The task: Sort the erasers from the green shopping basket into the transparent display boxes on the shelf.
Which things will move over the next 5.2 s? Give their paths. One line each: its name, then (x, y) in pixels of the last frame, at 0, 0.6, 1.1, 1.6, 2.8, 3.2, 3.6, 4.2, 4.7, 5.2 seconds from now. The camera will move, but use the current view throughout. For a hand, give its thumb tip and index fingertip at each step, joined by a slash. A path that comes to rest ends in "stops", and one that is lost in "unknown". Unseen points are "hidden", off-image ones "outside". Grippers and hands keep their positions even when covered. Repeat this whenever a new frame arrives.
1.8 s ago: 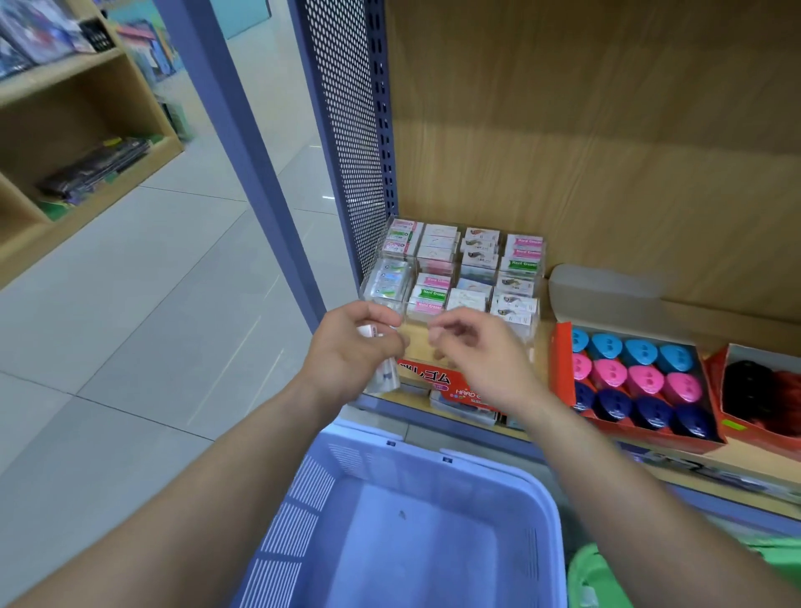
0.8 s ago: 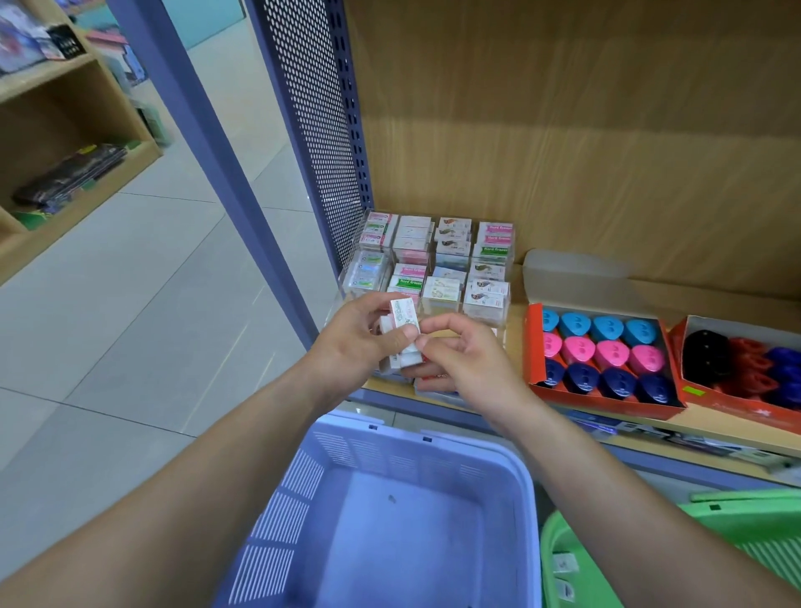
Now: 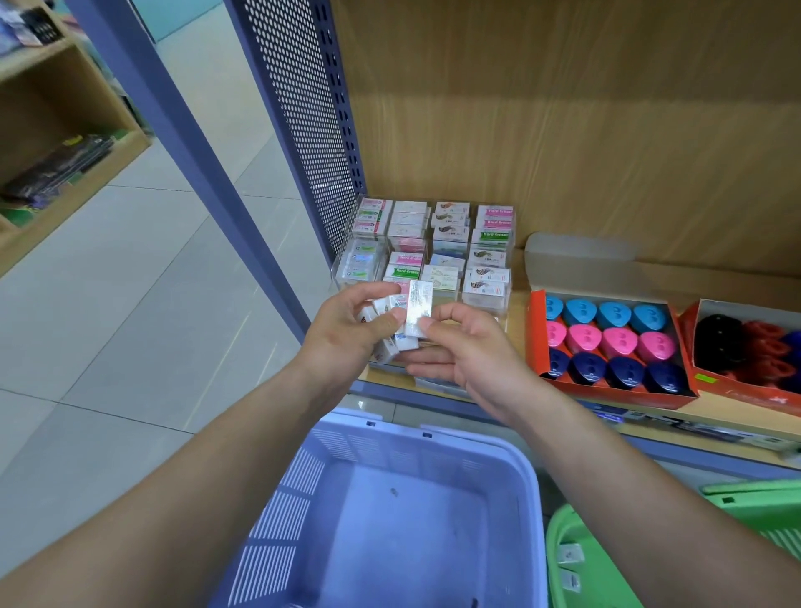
handful of small white erasers: (388, 328) (370, 324) (363, 322) (364, 313) (378, 327) (292, 334) (269, 337) (317, 308) (327, 339) hidden
white wrapped eraser: (418, 307) (459, 282) (437, 264) stops
white eraser with blue print: hidden (381, 326) (377, 326) (380, 315) (422, 320) (387, 313) (348, 319) hidden hidden hidden
white eraser with green picture: hidden hidden hidden hidden hidden hidden hidden (316, 297) (416, 307) (484, 283)
left hand: (406, 311)/(403, 289) (378, 310)/(382, 294) (373, 310)/(375, 292) (376, 300)/(374, 281) (391, 314)/(398, 296) (310, 329)/(316, 318) (279, 330)/(285, 312) (341, 292)/(335, 277) (362, 316)/(361, 313) (365, 345)/(366, 313)
right hand: (418, 322)/(416, 325) (461, 285)/(471, 267) (446, 259)/(443, 259) (398, 306)/(380, 278) (429, 322)/(428, 308) (393, 309)/(386, 299) (346, 318)/(347, 319) (339, 326)/(349, 308) (437, 308)/(424, 296) (497, 288)/(491, 275)

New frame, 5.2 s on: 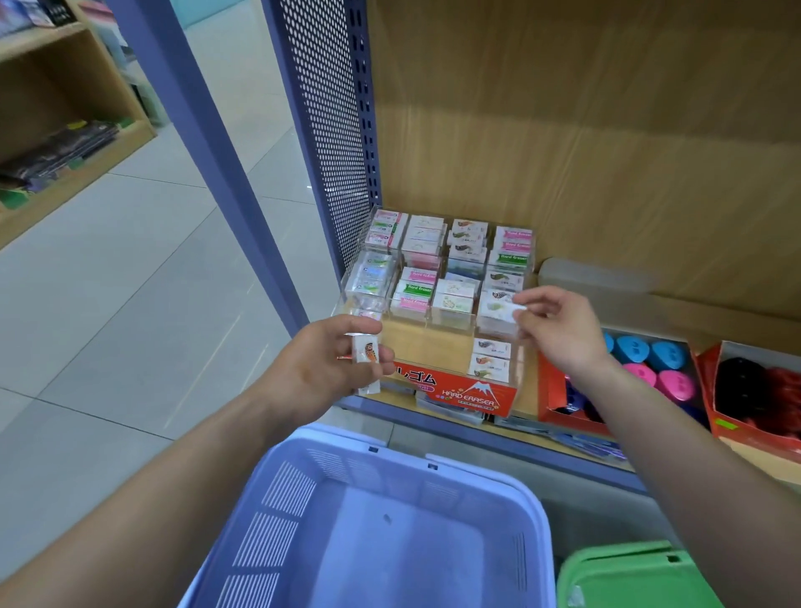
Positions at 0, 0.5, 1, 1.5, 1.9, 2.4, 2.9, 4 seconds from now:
white eraser with green picture: (503, 308) (490, 354) (487, 358) hidden hidden hidden hidden hidden
white eraser with orange picture: (367, 352) (383, 357) (404, 348) (438, 356) (482, 364) (498, 344) (497, 348) (509, 351)
left hand: (379, 369)/(382, 334) (390, 365)/(402, 345) (400, 368)/(402, 340) (441, 371)/(430, 355) (476, 362)/(470, 347) (502, 339)/(495, 331) (488, 343)/(484, 334) (498, 360)/(500, 352)
right hand: (516, 315)/(512, 301) (498, 346)/(497, 348) (495, 341)/(482, 327) (443, 374)/(439, 356) (495, 369)/(485, 352) (544, 385)/(554, 345) (544, 383)/(552, 343) (553, 389)/(561, 349)

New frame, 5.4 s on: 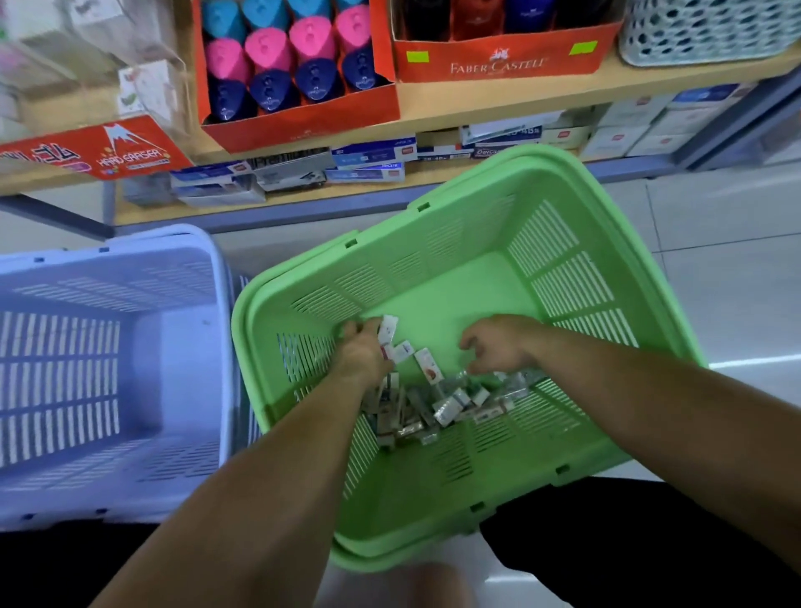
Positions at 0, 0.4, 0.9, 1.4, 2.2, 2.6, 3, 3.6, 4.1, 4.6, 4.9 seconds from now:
handful of assorted erasers: (389, 338) (400, 339) (408, 351) (406, 322) (419, 319) (412, 313) (398, 315) (413, 309) (203, 276) outside outside
white eraser with blue label: hidden hidden hidden hidden hidden hidden hidden (456, 305) (368, 242) outside outside
left hand: (392, 364)/(379, 322) (402, 356)/(399, 320) (418, 363)/(407, 350) (408, 336)/(395, 317) (422, 327)/(412, 318) (426, 315)/(410, 304) (419, 310)/(394, 314) (438, 309)/(425, 307) (271, 291)/(233, 233) outside outside
right hand: (467, 371)/(460, 344) (450, 419)/(435, 363) (455, 413)/(450, 391) (457, 334)/(462, 320) (435, 338)/(428, 315) (425, 333)/(426, 311) (421, 329)/(427, 312) (451, 308)/(451, 299) (360, 271)/(352, 231) outside outside

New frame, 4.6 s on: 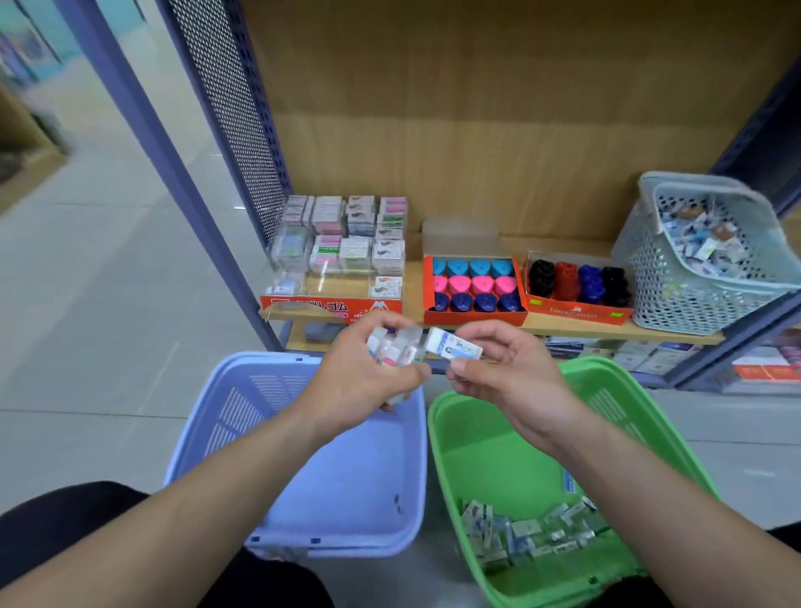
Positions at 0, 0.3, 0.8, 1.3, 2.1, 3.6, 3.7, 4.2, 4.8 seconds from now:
handful of assorted erasers: (396, 350) (357, 334) (283, 309) (229, 296) (223, 282) (268, 264) (262, 264) (224, 293) (226, 280)
white eraser with blue label: (453, 346) (416, 334) (362, 298) (286, 264) (271, 267) hidden hidden (275, 277) (275, 277)
white eraser with blue label: hidden hidden hidden hidden hidden (301, 270) (301, 274) (282, 266) (280, 269)
translucent eraser with green print: hidden hidden hidden hidden (234, 276) (285, 256) (279, 259) (238, 290) (252, 274)
left hand: (426, 368)/(414, 333) (390, 342)/(376, 317) (312, 323)/(299, 304) (252, 305)/(240, 291) (251, 283)/(238, 277) (295, 269)/(280, 257) (290, 269)/(274, 258) (243, 299)/(229, 295) (248, 290)/(247, 282)
right hand: (450, 370)/(456, 340) (424, 336)/(419, 323) (365, 298)/(368, 293) (288, 265)/(291, 258) (278, 255)/(270, 255) (315, 278)/(311, 256) (314, 283)/(313, 264) (289, 268)/(289, 261) (262, 270)/(251, 260)

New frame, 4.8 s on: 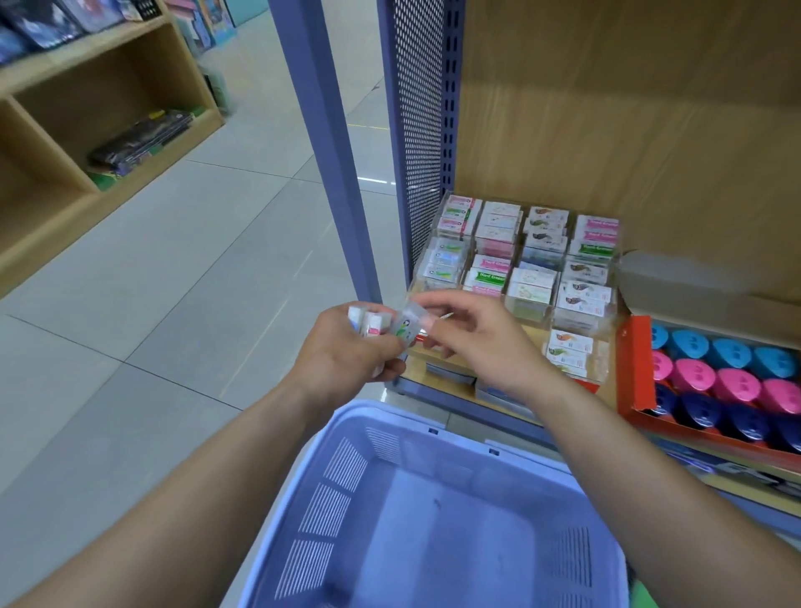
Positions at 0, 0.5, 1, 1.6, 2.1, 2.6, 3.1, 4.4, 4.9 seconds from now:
handful of assorted erasers: (372, 325) (384, 329) (374, 324) (378, 319) (407, 316) (420, 320) (394, 329) (426, 324) hidden
translucent eraser with green print: (408, 325) (506, 328) (438, 294) (434, 299) (434, 299) (434, 299) (434, 299) hidden hidden
white eraser with pink label: hidden hidden hidden (392, 319) (449, 325) (462, 334) (482, 323) hidden (432, 300)
white eraser with orange picture: hidden hidden hidden hidden hidden hidden hidden (439, 333) (496, 327)
white and pale blue eraser: hidden hidden hidden (364, 314) (397, 312) (409, 316) (387, 326) (416, 320) (437, 337)
left hand: (398, 346)/(397, 331) (431, 352)/(407, 331) (405, 345)/(393, 319) (400, 339)/(394, 325) (440, 345)/(436, 314) (456, 343)/(449, 324) (422, 358)/(416, 341) (447, 336)/(449, 325) (456, 367)/(454, 322)
right hand: (422, 321)/(410, 303) (499, 322)/(489, 311) (451, 304)/(450, 287) (445, 289)/(448, 297) (462, 320)/(460, 310) (476, 326)/(471, 316) (474, 324)/(464, 307) (453, 329)/(443, 313) (512, 312)/(502, 309)

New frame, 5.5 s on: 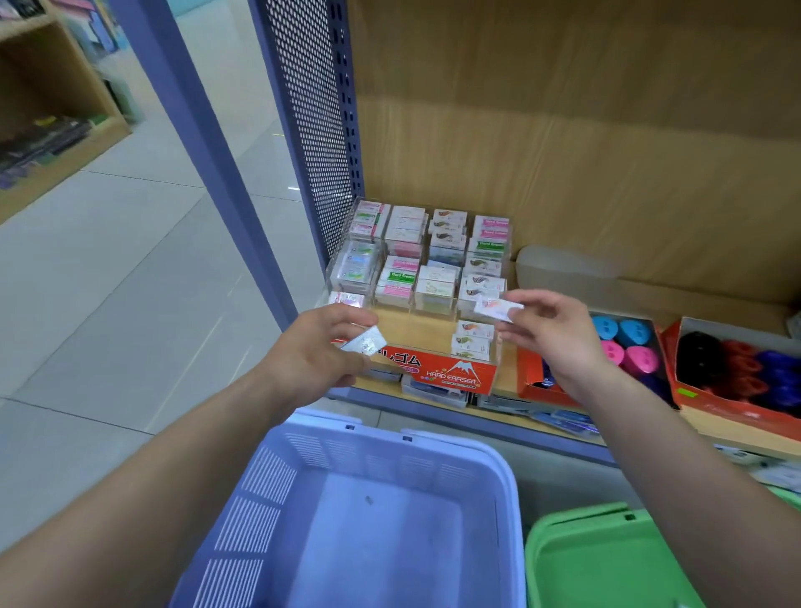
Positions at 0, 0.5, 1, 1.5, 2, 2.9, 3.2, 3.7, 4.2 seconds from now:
white eraser with orange picture: (497, 307) (471, 350) (473, 351) (475, 352) (475, 352) (475, 352) (475, 352) hidden hidden
white and pale blue eraser: (364, 342) (389, 334) (414, 301) (434, 277) (443, 261) (452, 271) (452, 271) hidden hidden
left hand: (371, 366)/(381, 326) (398, 353)/(405, 319) (416, 315)/(414, 296) (419, 274)/(420, 280) (422, 299)/(422, 271) (613, 529)/(599, 485) outside/(610, 596) outside outside
right hand: (511, 313)/(505, 298) (478, 341)/(472, 343) (424, 312)/(415, 300) (446, 280)/(439, 267) (455, 250)/(450, 251) (676, 516)/(678, 500) outside outside outside

